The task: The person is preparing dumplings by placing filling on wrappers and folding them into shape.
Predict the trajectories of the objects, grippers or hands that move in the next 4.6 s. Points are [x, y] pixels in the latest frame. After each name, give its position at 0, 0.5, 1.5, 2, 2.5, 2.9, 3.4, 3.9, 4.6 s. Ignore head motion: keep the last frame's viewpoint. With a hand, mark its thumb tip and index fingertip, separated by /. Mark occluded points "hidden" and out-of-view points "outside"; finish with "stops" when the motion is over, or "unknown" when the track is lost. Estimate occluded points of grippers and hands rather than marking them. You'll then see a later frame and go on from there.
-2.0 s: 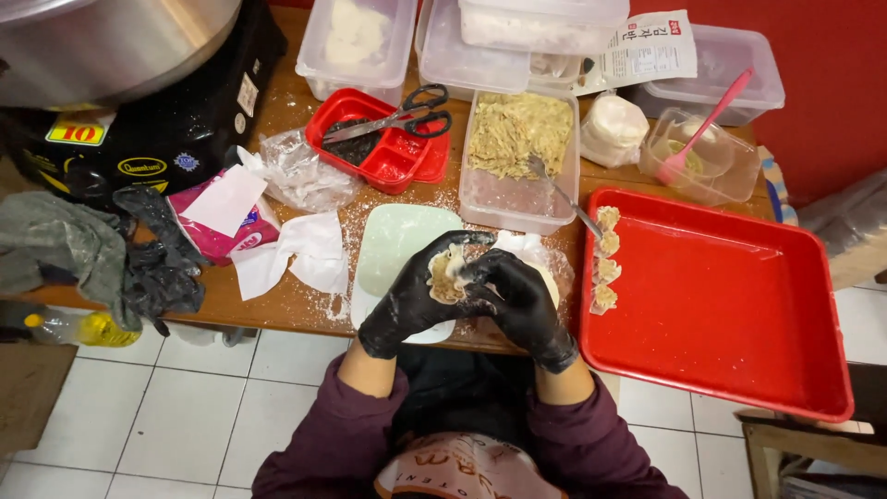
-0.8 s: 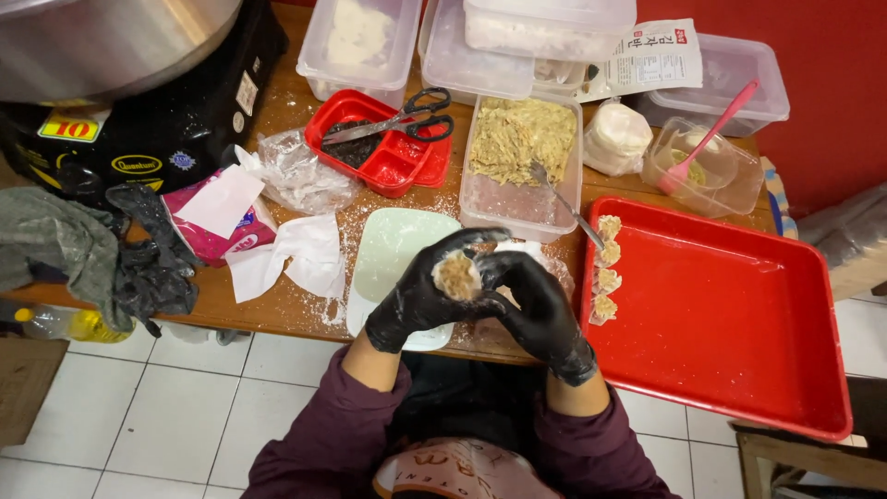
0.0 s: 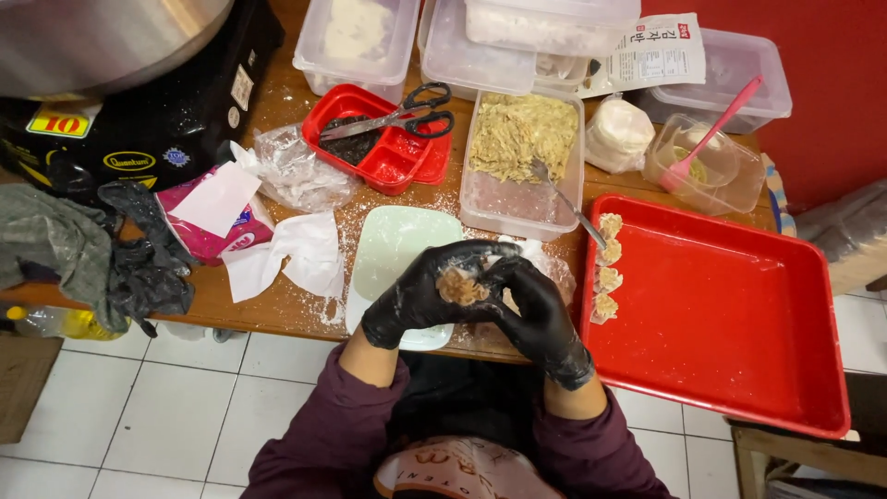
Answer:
open-topped dumpling: [460, 287] [456, 273] [476, 255] [482, 249] [470, 237] [560, 272] [624, 337] [602, 325] [601, 334]
metal fork: [567, 201] [567, 201] [536, 266] [536, 260] [563, 166] [571, 198] stops
left hand: [483, 324]/[501, 239] [493, 281]/[503, 258] [509, 279]/[499, 244] [524, 273]/[509, 251] [512, 255]/[493, 237] [517, 233]/[548, 230] [532, 278]/[561, 256] [439, 252]/[459, 231] [441, 258]/[453, 243]
right hand: [478, 298]/[487, 281] [511, 257]/[516, 234] [598, 275]/[578, 263] [584, 279]/[575, 271] [575, 179]/[572, 175] [564, 313]/[559, 256] [612, 352]/[623, 320] [592, 323]/[601, 306] [509, 337]/[517, 329]

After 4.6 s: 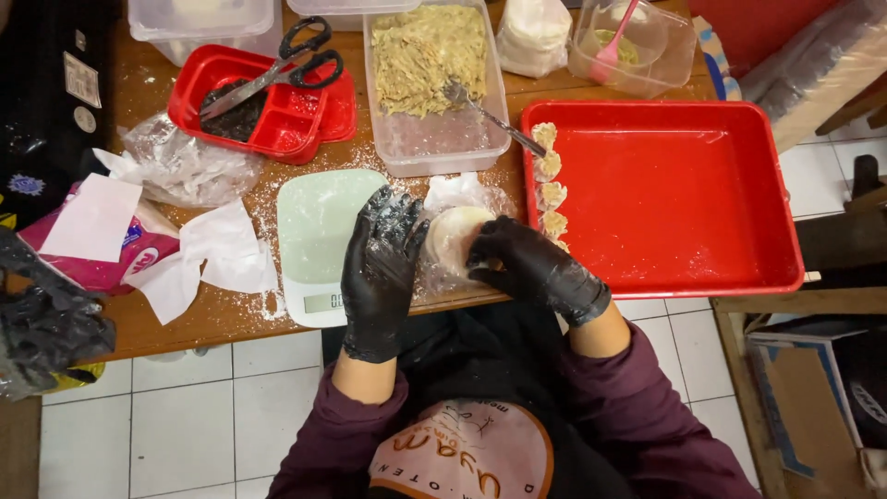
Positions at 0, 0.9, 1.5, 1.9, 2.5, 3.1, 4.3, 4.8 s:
metal fork: [493, 118] [493, 118] [493, 118] [485, 99] [452, 80] [448, 91] [469, 218] [504, 207]
round dumpling wrapper: [459, 238] [462, 221] [423, 214] [404, 200] [405, 180] [405, 184] [420, 220] [379, 205]
left hand: [365, 215]/[375, 195] [380, 226]/[394, 202] [398, 197]/[415, 187] [376, 173]/[397, 164] [371, 151]/[393, 150] [373, 155]/[397, 149] [375, 180]/[418, 177] [330, 182]/[366, 172]
right hand: [464, 277]/[471, 266] [488, 192]/[483, 181] [507, 116]/[504, 87] [498, 112]/[501, 99] [481, 114]/[464, 95] [476, 117]/[450, 96] [509, 230]/[482, 225] [540, 237]/[513, 216]

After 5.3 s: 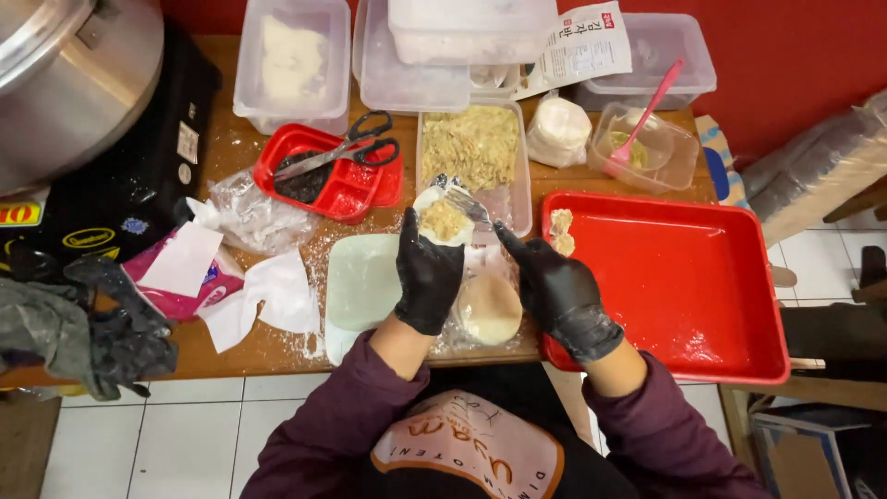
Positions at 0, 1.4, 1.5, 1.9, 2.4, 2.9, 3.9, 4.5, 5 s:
metal fork: [489, 222] [515, 175] [511, 188] [422, 275] [427, 269] [461, 242] [475, 137] [497, 169] [511, 168]
round dumpling wrapper: [443, 218] [378, 279] [378, 279] [375, 282] [354, 275] [411, 242] [419, 231] [412, 219] [442, 193]
left hand: [408, 204]/[435, 192] [307, 293]/[309, 271] [310, 305]/[307, 286] [367, 291]/[351, 299] [318, 257]/[350, 239] [378, 234]/[401, 220] [383, 224]/[409, 210] [373, 208]/[404, 194] [407, 182]/[435, 171]
right hand: [527, 273]/[502, 227] [532, 194]/[524, 179] [553, 204]/[526, 182] [474, 285]/[455, 271] [465, 294]/[460, 287] [510, 281]/[481, 252] [509, 172]/[485, 145] [518, 193]/[521, 179] [543, 208]/[520, 184]

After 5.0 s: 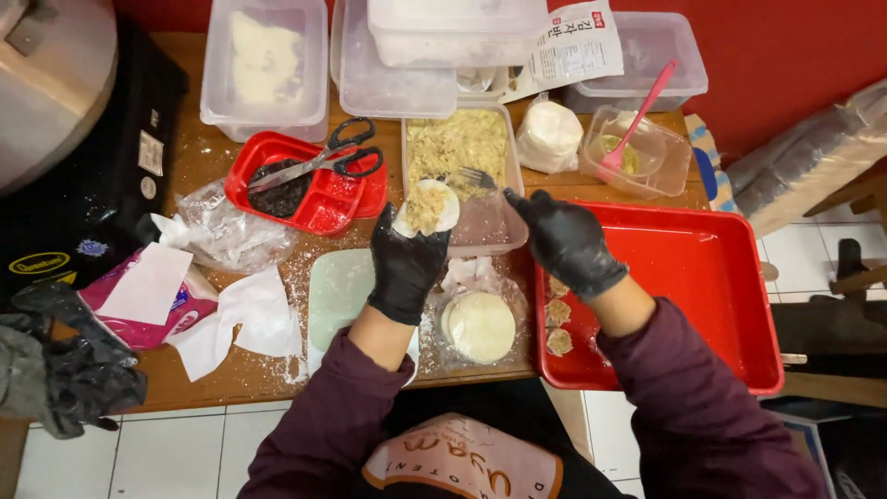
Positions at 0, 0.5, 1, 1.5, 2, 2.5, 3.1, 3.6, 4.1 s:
metal fork: [502, 190] [491, 168] [448, 240] [423, 261] [484, 179] [496, 222] stops
round dumpling wrapper: [428, 209] [394, 242] [372, 304] [369, 306] [352, 276] [460, 254] [413, 265] [446, 277] [501, 281]
left hand: [392, 199]/[420, 185] [372, 226]/[392, 213] [304, 292]/[305, 269] [340, 304]/[330, 305] [327, 254]/[347, 246] [453, 224]/[431, 181] [397, 220]/[412, 229] [447, 250]/[453, 228] [494, 228]/[495, 198]
right hand: [534, 225]/[510, 200] [515, 193]/[493, 170] [502, 257]/[468, 238] [465, 286]/[451, 266] [516, 197]/[494, 178] [490, 206]/[460, 209] [433, 219]/[416, 210] [473, 251]/[451, 237] [509, 270]/[504, 253]

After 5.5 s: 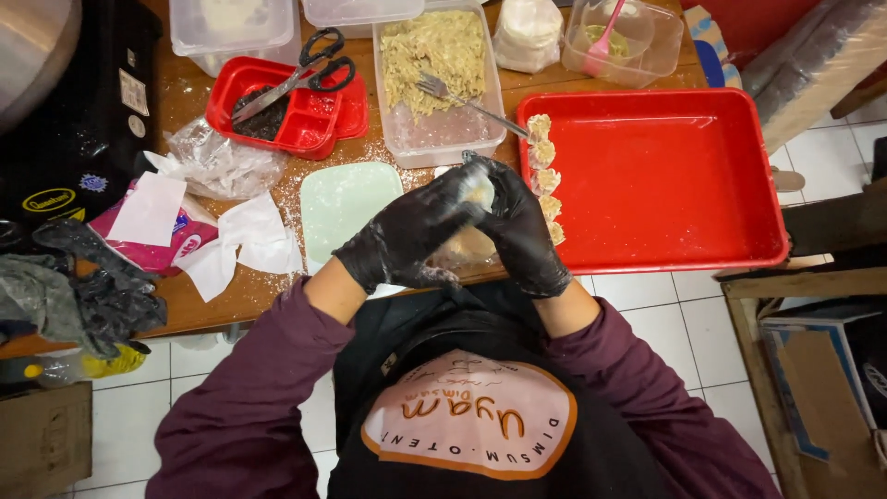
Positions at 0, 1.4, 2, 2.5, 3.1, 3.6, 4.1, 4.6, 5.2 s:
round dumpling wrapper: [478, 191] [482, 184] [511, 191] [536, 197] [692, 251] [692, 238] [588, 207] [482, 187] [430, 211]
left hand: [467, 289]/[486, 204] [470, 262]/[458, 162] [489, 278]/[513, 185] [524, 182]/[532, 163] [670, 250]/[687, 237] [662, 234]/[695, 229] [555, 178]/[599, 174] [438, 184]/[426, 127] [452, 233]/[420, 148]
right hand: [458, 209]/[478, 159] [500, 184]/[497, 150] [468, 195]/[471, 176] [542, 184]/[552, 169] [727, 256]/[732, 249] [712, 263]/[734, 213] [672, 225]/[679, 175] [506, 169]/[481, 167] [451, 212]/[454, 198]

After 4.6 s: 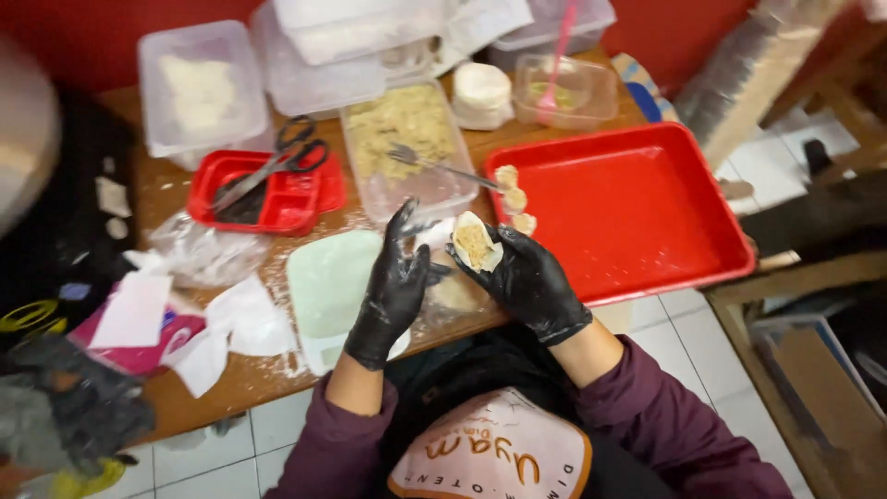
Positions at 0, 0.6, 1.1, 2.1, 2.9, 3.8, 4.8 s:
round dumpling wrapper: [475, 243] [429, 270] [416, 289] [407, 307] [423, 307] [427, 294] [390, 281]
left hand: [435, 245]/[418, 194] [453, 290]/[414, 213] [438, 296]/[393, 233] [429, 301]/[392, 247] [443, 290]/[412, 243] [459, 288]/[439, 250] [449, 285]/[438, 270]
right hand: [496, 225]/[473, 225] [448, 269]/[450, 256] [439, 305]/[443, 290] [430, 324]/[431, 306] [443, 304]/[442, 278] [450, 310]/[452, 286] [456, 184]/[448, 157]

